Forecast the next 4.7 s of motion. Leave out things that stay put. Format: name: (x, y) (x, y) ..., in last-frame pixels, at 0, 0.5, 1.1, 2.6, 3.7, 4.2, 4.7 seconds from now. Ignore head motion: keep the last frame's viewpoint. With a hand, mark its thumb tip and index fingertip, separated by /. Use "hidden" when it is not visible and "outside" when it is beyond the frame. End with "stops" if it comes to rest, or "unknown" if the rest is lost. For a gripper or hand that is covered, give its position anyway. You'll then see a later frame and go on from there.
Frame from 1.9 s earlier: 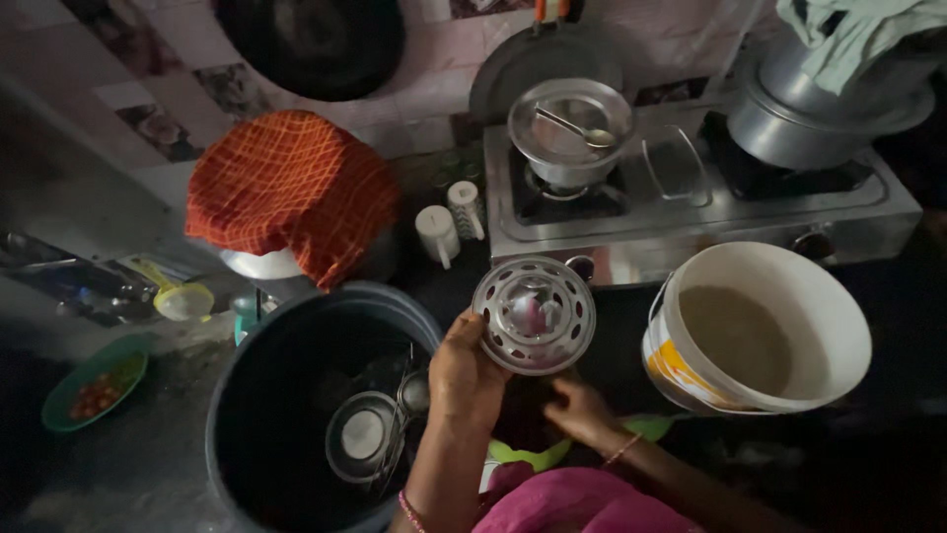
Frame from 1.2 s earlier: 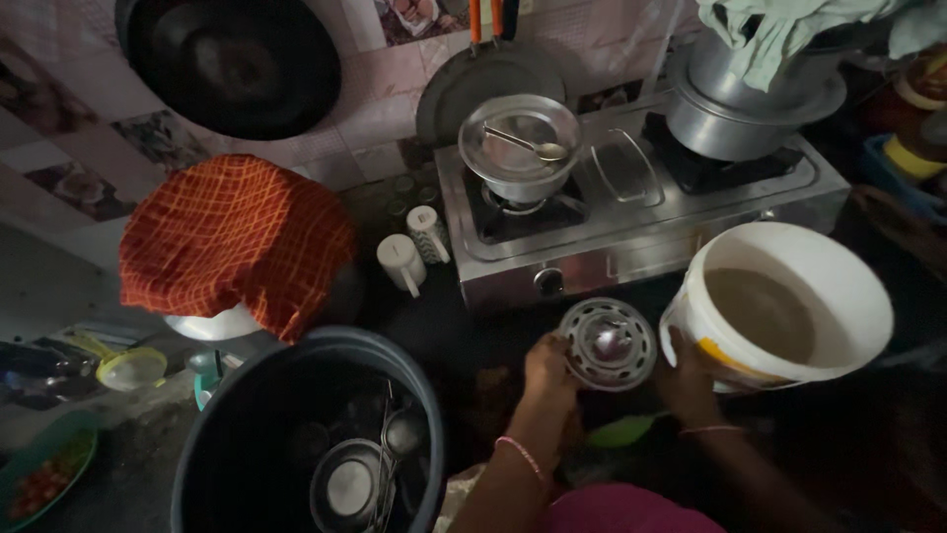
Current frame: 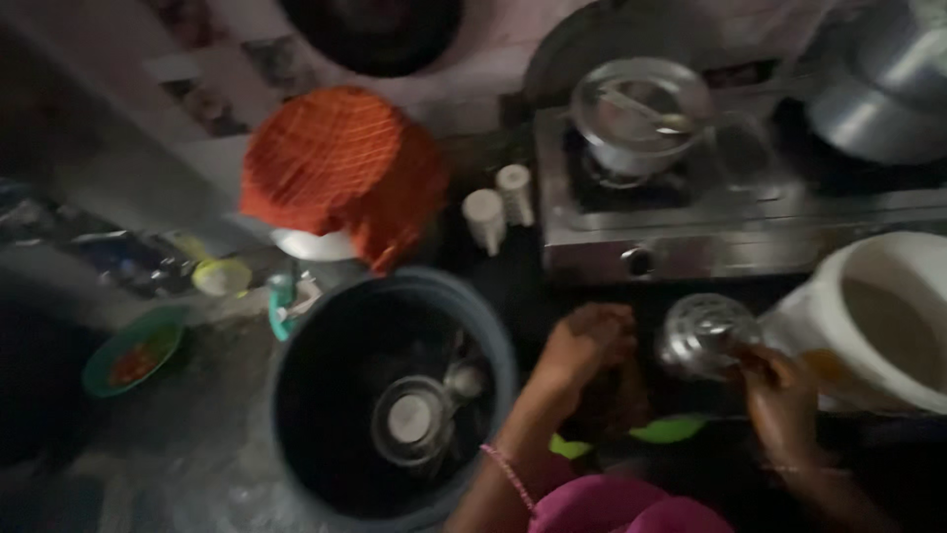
perforated round steel stand: (710, 335) (681, 332) (681, 332) (681, 332) (681, 332) (681, 332) hidden
steel tea strainer with wire handle: hidden hidden hidden (382, 450) (410, 421) (380, 398) (262, 481)
small steel tea strainer: (465, 381) (465, 381) hidden (432, 330) (378, 322) (401, 376) (298, 458)
left hand: (608, 328)/(620, 316) (338, 375)/(349, 364) (345, 378)/(359, 366) (349, 394)/(361, 392) (362, 367)/(376, 343) (325, 378)/(343, 356) (194, 451)/(211, 419)
right hand: (749, 362)/(742, 355) (442, 425)/(426, 420) (442, 379)/(442, 380) (431, 342)/(424, 334) (381, 357)/(367, 348) (358, 438)/(345, 406) (259, 462)/(265, 444)

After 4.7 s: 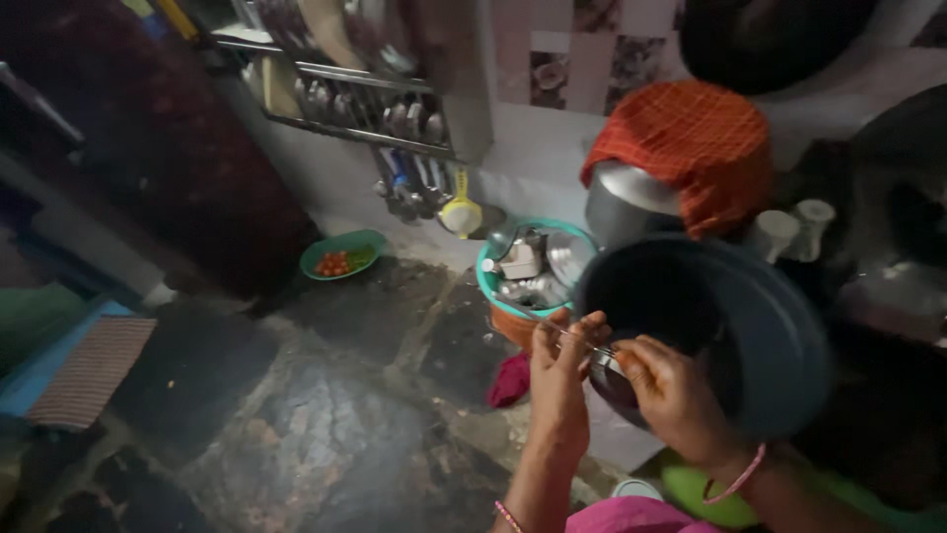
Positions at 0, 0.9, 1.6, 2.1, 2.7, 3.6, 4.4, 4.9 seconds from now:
steel tea strainer with wire handle: (611, 378) (299, 395) (229, 239) (278, 188) (375, 172) hidden (388, 185) (394, 190)
small steel tea strainer: (614, 378) (357, 396) (295, 266) (333, 226) (413, 205) hidden (410, 202) (416, 206)
left hand: (573, 326)/(566, 311) (345, 346)/(360, 333) (310, 249)/(314, 235) (347, 223)/(347, 217) (419, 212)/(422, 202) (421, 176)/(424, 166) (422, 180)/(430, 166) (434, 183)/(441, 188)
right hand: (620, 359)/(616, 348) (370, 362)/(373, 356) (328, 247)/(324, 242) (376, 233)/(376, 230) (450, 226)/(450, 227) (462, 196)/(466, 195) (462, 194)/(465, 194) (455, 199)/(457, 202)

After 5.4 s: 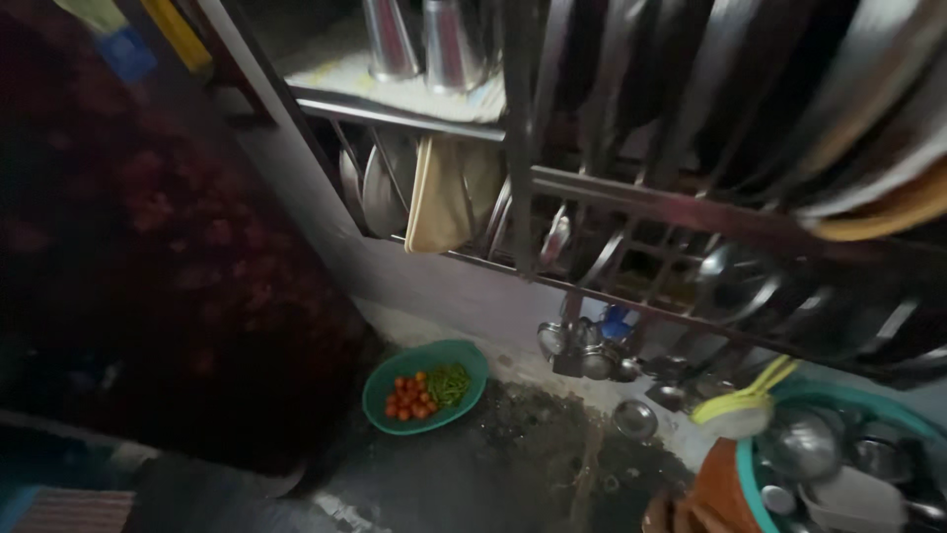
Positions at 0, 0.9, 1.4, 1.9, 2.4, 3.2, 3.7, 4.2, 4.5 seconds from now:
left hand: (646, 466)/(637, 450) outside outside outside outside outside unknown
right hand: (674, 488)/(670, 470) outside outside outside outside unknown

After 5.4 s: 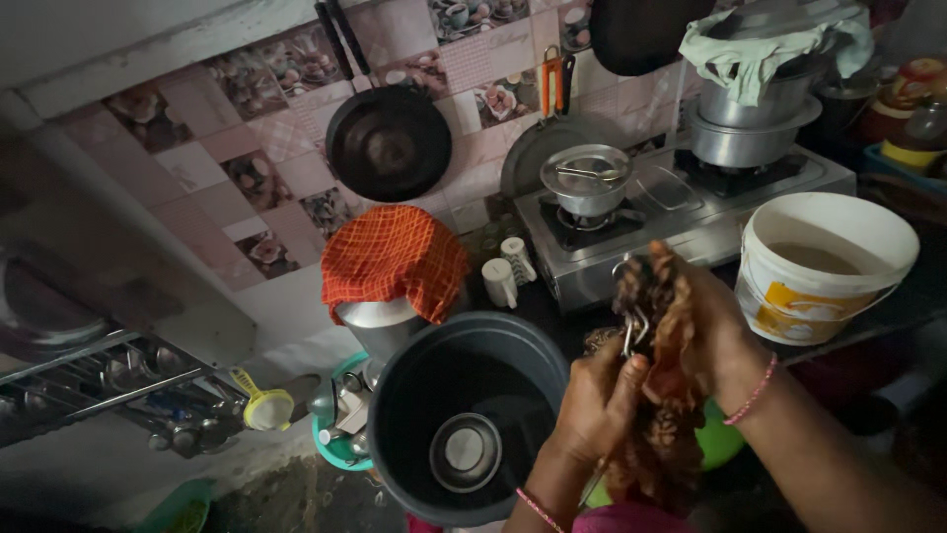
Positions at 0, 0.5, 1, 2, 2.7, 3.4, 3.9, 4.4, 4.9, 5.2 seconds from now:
steel tongs: (627, 348) (565, 315) (527, 355) (524, 348) (563, 324) (508, 363) (562, 413) (648, 352) outside outside
brown patterned cloth: (663, 378) (622, 379) (603, 452) (620, 446) (616, 395) (644, 418) (634, 376) (692, 364) stops
left hand: (639, 354)/(639, 350) (539, 321)/(571, 313) (489, 306)/(501, 304) (493, 308)/(483, 287) (532, 313)/(569, 290) (423, 327)/(442, 292) (508, 351)/(519, 331) (680, 371)/(655, 338) outside outside
right hand: (654, 250)/(639, 273) (628, 311)/(615, 300) (599, 393)/(588, 378) (569, 406)/(578, 373) (615, 328)/(599, 280) (627, 330)/(622, 309) (600, 304)/(599, 290) (682, 353)/(664, 369) outside outside

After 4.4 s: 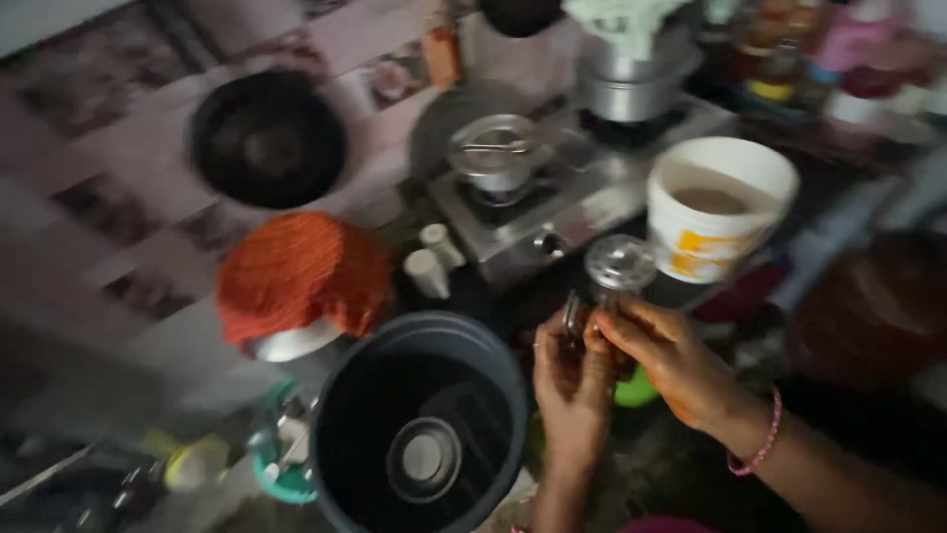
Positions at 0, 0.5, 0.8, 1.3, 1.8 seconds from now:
steel tongs: (576, 326) (834, 296) outside outside outside
left hand: (607, 341)/(580, 311) (847, 308)/(833, 307) outside outside outside
right hand: (607, 321)/(594, 339) (867, 303)/(839, 307) outside outside outside

